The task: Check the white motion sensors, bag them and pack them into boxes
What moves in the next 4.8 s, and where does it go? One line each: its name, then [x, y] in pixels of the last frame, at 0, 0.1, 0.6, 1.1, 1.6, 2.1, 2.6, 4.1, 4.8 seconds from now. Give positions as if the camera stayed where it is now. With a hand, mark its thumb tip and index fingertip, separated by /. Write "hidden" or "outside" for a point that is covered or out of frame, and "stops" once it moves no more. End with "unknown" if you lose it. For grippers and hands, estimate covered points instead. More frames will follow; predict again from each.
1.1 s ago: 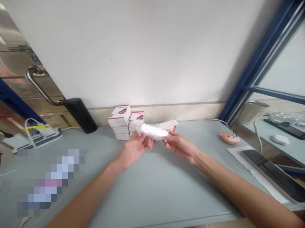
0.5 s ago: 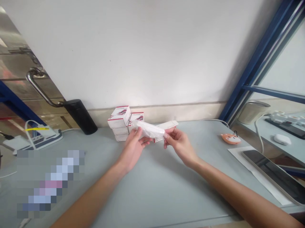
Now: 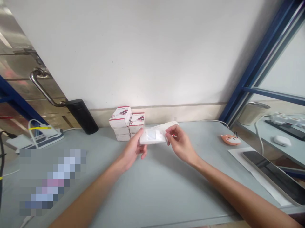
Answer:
white motion sensor in plastic bag: [153, 135] [153, 135] [151, 133] [157, 134] [155, 132] [155, 130] [154, 131] [158, 135] [151, 148]
left hand: [144, 129]/[148, 142] [143, 129]/[147, 141] [140, 128]/[144, 136] [146, 130]/[151, 138] [143, 130]/[150, 130] [148, 134]/[151, 131] [149, 133]/[147, 127] [144, 134]/[156, 128] [149, 133]/[156, 136]
right hand: [166, 133]/[168, 134] [166, 133]/[168, 131] [173, 125]/[174, 125] [167, 128]/[166, 128] [169, 128]/[171, 133] [171, 132]/[171, 134] [169, 131]/[170, 135] [167, 132]/[169, 137] [152, 160]/[158, 144]

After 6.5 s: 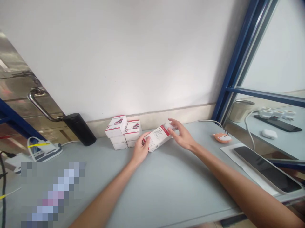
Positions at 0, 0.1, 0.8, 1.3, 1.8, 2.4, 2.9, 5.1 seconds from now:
white and red cardboard box: [158, 137] [158, 137] [158, 145] [160, 146] [161, 146] [150, 135] [161, 123] [196, 111]
white and red cardboard box: [116, 126] [116, 126] [116, 126] [116, 126] [116, 126] [116, 126] [116, 126] [182, 113]
stack of white and red boxes: [126, 137] [126, 137] [126, 137] [126, 137] [126, 137] [126, 137] [126, 137] [191, 126]
left hand: [151, 137]/[151, 134] [151, 137]/[151, 134] [161, 145]/[154, 133] [162, 148]/[157, 140] [163, 149]/[153, 133] [148, 133]/[139, 126] [107, 129]/[114, 130] unknown
right hand: [168, 130]/[168, 120] [166, 134]/[166, 122] [166, 134]/[164, 128] [164, 133]/[164, 136] [165, 133]/[163, 135] [156, 144]/[157, 131] [159, 135]/[160, 136] [209, 112]/[198, 113]

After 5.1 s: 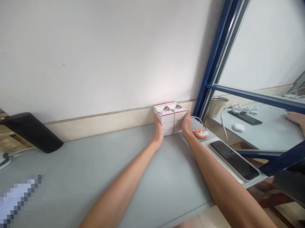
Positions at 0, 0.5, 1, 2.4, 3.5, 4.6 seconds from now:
white and red cardboard box: [164, 111] [165, 112] [165, 111] [161, 114] [114, 148] [123, 143]
stack of white and red boxes: [173, 124] [174, 125] [173, 125] [157, 129] stops
right hand: [189, 110]/[179, 111] [190, 108]/[181, 109] [190, 108]/[181, 107] [161, 123]/[159, 114] [124, 166]/[124, 153] [134, 152]/[132, 131]

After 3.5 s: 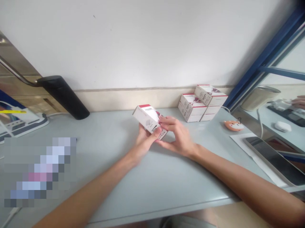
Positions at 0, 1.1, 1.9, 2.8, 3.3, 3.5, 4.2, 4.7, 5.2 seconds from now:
white and red cardboard box: [149, 122] [154, 120] [153, 118] [157, 120] [161, 126] [154, 123] [154, 122] [153, 122] [151, 121]
small white mounting bracket: hidden hidden hidden hidden hidden [159, 120] [159, 119] [198, 103] [199, 102]
left hand: [160, 127]/[152, 113] [154, 132]/[154, 124] [155, 131]/[154, 137] [156, 135]/[153, 137] [159, 138]/[164, 127] [155, 133]/[157, 122] [146, 130]/[154, 116] [143, 128]/[152, 114] [143, 128]/[149, 112]
right hand: [156, 141]/[159, 129] [162, 130]/[164, 108] [164, 129]/[164, 109] [169, 126]/[165, 109] [170, 131]/[173, 125] [169, 127]/[172, 123] [164, 123]/[162, 123] [195, 102]/[195, 102] [198, 101]/[198, 103]

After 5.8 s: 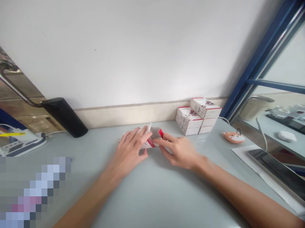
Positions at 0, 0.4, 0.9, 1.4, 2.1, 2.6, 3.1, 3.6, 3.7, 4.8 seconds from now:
white and red cardboard box: [150, 140] [151, 140] [150, 138] [150, 138] [151, 140] [154, 142] [153, 142] [137, 131] [135, 129] [123, 126]
left hand: [141, 146]/[150, 133] [142, 146]/[151, 133] [141, 145]/[149, 132] [141, 145]/[148, 132] [144, 147]/[150, 133] [146, 150]/[154, 135] [146, 149]/[155, 135] [133, 140]/[137, 123] [132, 137]/[132, 121] [120, 133]/[110, 114]
right hand: [163, 148]/[153, 143] [159, 148]/[155, 143] [192, 113]/[191, 111] [196, 113]/[197, 118] [166, 135]/[164, 132] [162, 141]/[159, 141] [164, 138]/[163, 140] [175, 125]/[174, 127] [174, 125]/[173, 127] [163, 139]/[164, 127]

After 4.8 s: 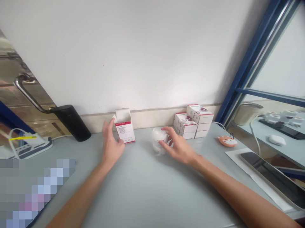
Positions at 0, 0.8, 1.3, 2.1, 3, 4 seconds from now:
white motion sensor: [160, 140] [158, 148] [158, 153] [142, 144] [154, 157] [157, 160]
clear plastic bag: [160, 139] [160, 142] [167, 133] [160, 136] stops
left hand: [121, 136]/[113, 119] [152, 146]/[158, 144] [152, 148]/[161, 150] [138, 141]/[141, 137] [148, 150]/[157, 146] [153, 152]/[161, 152]
right hand: [161, 142]/[162, 131] [166, 130]/[167, 138] [173, 124]/[176, 127] [159, 149]/[158, 146] unknown

